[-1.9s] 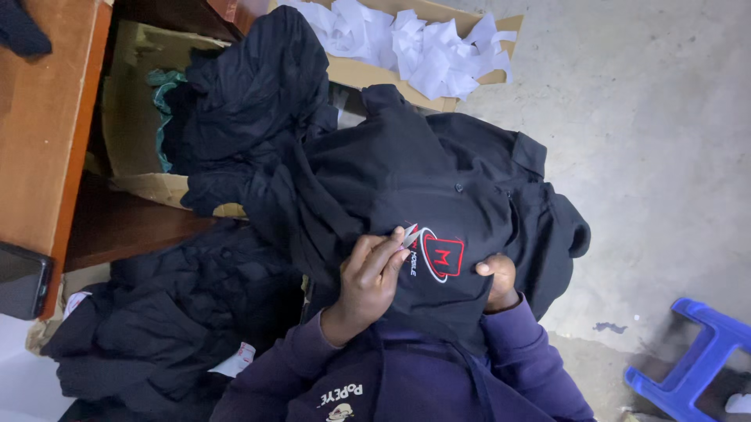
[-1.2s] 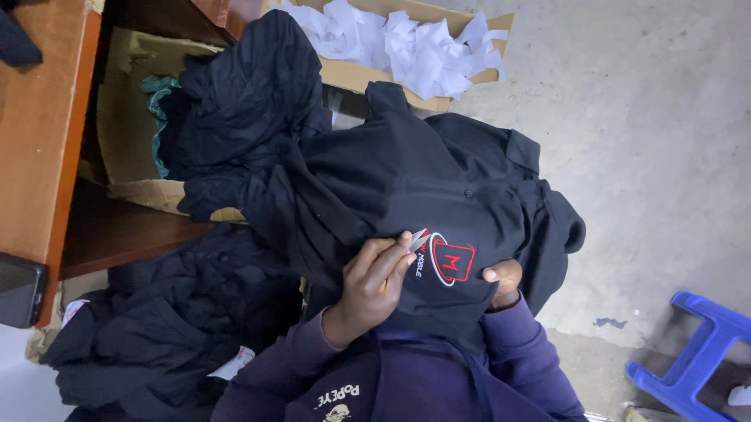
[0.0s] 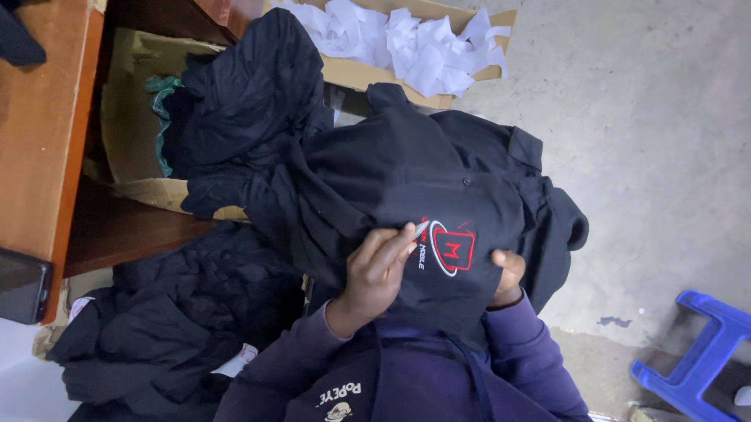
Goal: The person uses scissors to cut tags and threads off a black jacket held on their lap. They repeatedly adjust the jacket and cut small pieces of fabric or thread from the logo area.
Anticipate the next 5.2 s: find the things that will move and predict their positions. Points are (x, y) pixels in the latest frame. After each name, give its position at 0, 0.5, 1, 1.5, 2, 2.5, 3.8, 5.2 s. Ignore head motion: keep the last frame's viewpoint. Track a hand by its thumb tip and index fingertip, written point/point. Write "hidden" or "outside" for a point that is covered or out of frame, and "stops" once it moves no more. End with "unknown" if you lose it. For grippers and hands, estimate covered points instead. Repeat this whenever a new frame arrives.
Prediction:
small pink-handled thread snips: (418, 230) (412, 225) (412, 240) (416, 247) (415, 245) (414, 235) (406, 222) (410, 221)
left hand: (412, 251)/(414, 235) (415, 242)/(412, 219) (404, 252)/(412, 235) (408, 256)/(417, 244) (408, 256)/(413, 240) (408, 246)/(415, 228) (401, 236)/(405, 218) (404, 233)/(407, 218)
right hand: (495, 261)/(474, 226) (471, 258)/(453, 244) (476, 260)/(455, 243) (474, 259)/(451, 240) (476, 261)/(455, 239) (475, 267)/(455, 244) (481, 264)/(455, 247) (478, 272)/(451, 247)

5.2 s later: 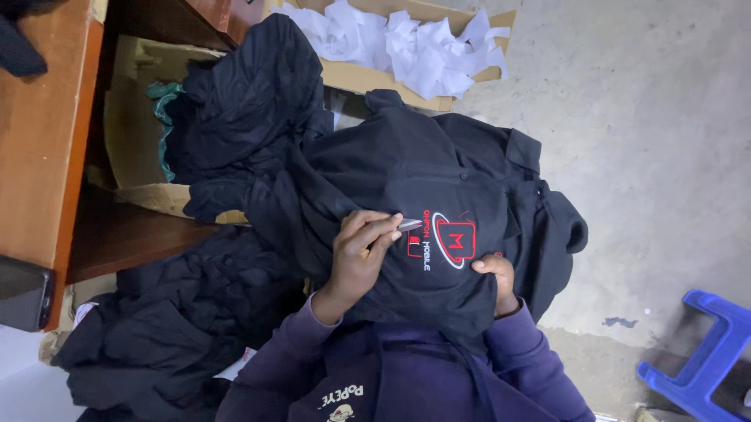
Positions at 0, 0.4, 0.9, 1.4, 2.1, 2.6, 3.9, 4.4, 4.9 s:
small pink-handled thread snips: (406, 225) (396, 226) (381, 200) (369, 180) hidden hidden (352, 239) (279, 277) (438, 304)
black collared shirt with red logo: (434, 213) (427, 218) (460, 215) (472, 219) (388, 190) (401, 180) (549, 271) stops
black collared shirt with red logo: (256, 93) (256, 93) (256, 93) (256, 93) (256, 93) (253, 87) (386, 218) (461, 218) (401, 196)
left hand: (400, 238)/(403, 223) (393, 240)/(396, 220) (463, 381)/(469, 382) (367, 197)/(388, 170) (287, 150)/(287, 129) (245, 103)/(264, 76) (377, 248)/(355, 191) (311, 230)/(315, 227) (448, 316)/(448, 262)
right hand: (477, 275)/(450, 249) (479, 287)/(464, 251) (488, 276)/(480, 248) (543, 275)/(533, 258) (426, 252)/(426, 208) (422, 250)/(422, 208) (464, 256)/(470, 226) (528, 286)/(545, 265) (452, 326)/(435, 294)

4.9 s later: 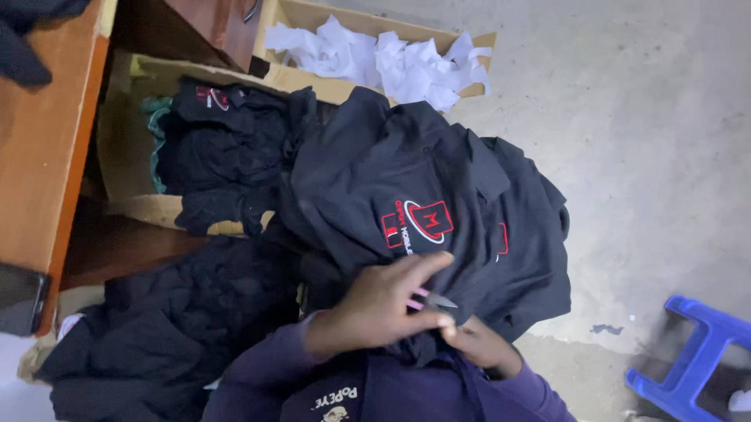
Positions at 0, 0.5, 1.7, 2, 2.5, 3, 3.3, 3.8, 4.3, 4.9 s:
small pink-handled thread snips: (431, 301) (423, 326) (424, 251) (425, 249) (424, 243) (438, 264) (434, 252) (434, 260) (431, 255) (436, 279)
black collared shirt with red logo: (393, 205) (389, 208) (413, 215) (413, 216) (412, 215) (415, 212) (414, 213) (414, 214) (414, 216) (404, 218)
left hand: (440, 312)/(439, 261) (419, 319)/(437, 312) (420, 266)/(426, 245) (419, 263)/(425, 246) (421, 260)/(425, 243) (432, 278)/(438, 260) (427, 269)/(433, 251) (430, 276)/(439, 260) (426, 272)/(432, 255) (434, 301)/(439, 276)
right hand: (444, 327)/(427, 298) (429, 248)/(455, 224) (479, 263)/(456, 238) (473, 263)/(450, 238) (475, 268)/(458, 238) (475, 254)/(451, 238) (472, 263)/(457, 237) (476, 257)/(447, 240) (463, 267)/(451, 239) (474, 270)/(473, 252)

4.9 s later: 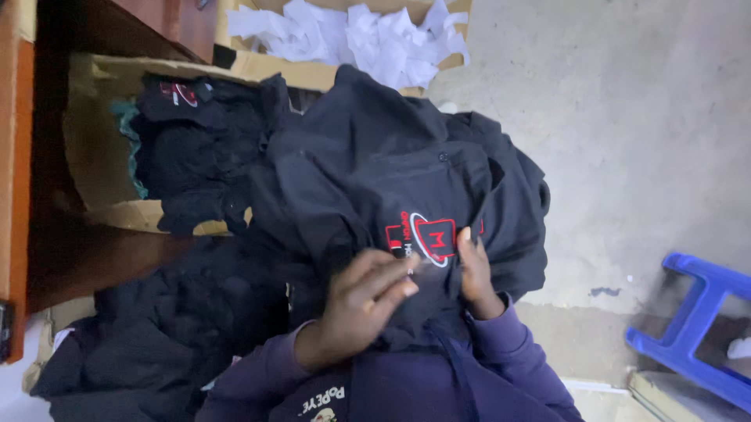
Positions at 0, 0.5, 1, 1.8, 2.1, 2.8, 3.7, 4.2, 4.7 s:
small pink-handled thread snips: (414, 266) (424, 269) (428, 270) (421, 255) (412, 244) (413, 240) (405, 238) (346, 202) (434, 247)
left hand: (413, 289)/(416, 263) (420, 290)/(420, 270) (424, 290)/(427, 273) (416, 275)/(420, 257) (408, 267)/(407, 247) (409, 263)/(411, 249) (405, 260)/(405, 241) (377, 217)/(376, 192) (436, 252)/(461, 225)
right hand: (461, 251)/(459, 232) (461, 237)/(445, 232) (460, 237)/(445, 230) (449, 245)/(447, 233) (448, 254)/(449, 238) (450, 259)/(449, 242) (447, 262)/(444, 242) (489, 236)/(431, 231) (480, 247)/(485, 227)

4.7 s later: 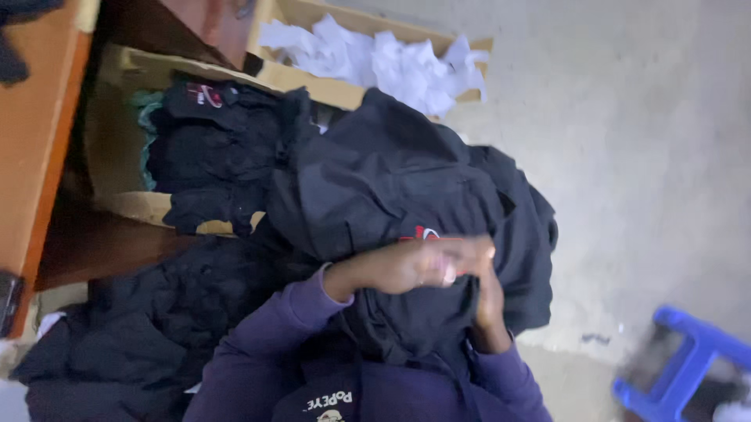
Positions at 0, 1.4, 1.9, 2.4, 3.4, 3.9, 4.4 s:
small pink-handled thread snips: (444, 267) (213, 155) (378, 274) (255, 188) (402, 334) (387, 226) (406, 246)
black collared shirt with red logo: (405, 217) (415, 217) (471, 209) (552, 237) stops
black collared shirt with red logo and loose white thread: (217, 158) (219, 148) (278, 210) (322, 245) (396, 215) (406, 218) (400, 217)
left hand: (446, 272)/(471, 249) (239, 145)/(234, 131) (373, 290)/(379, 289) (280, 178)/(264, 184) (394, 340)/(402, 336) (404, 246)/(409, 237) (419, 253)/(417, 253)
right hand: (482, 271)/(488, 252) (374, 271)/(367, 238) (411, 242)/(378, 217) (389, 319)/(393, 312) (447, 275)/(438, 266) (448, 296)/(446, 284) (438, 266)/(431, 258)

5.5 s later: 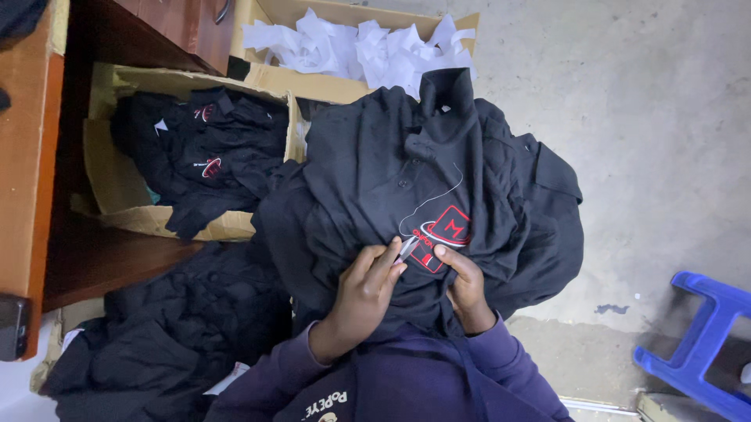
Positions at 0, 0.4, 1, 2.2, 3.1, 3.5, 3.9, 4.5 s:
small pink-handled thread snips: (406, 249) (410, 247) (411, 240) (408, 237) (410, 236) (412, 237) (413, 232) (410, 238)
left hand: (404, 273)/(402, 248) (406, 272)/(407, 249) (399, 254)/(413, 241) (399, 250)/(412, 241) (401, 250)/(415, 237) (400, 247)/(416, 236) (400, 243)/(415, 231) (401, 251)/(413, 238)
right hand: (442, 258)/(433, 240) (439, 260)/(429, 242) (435, 271)/(425, 259) (432, 266)/(423, 263) stops

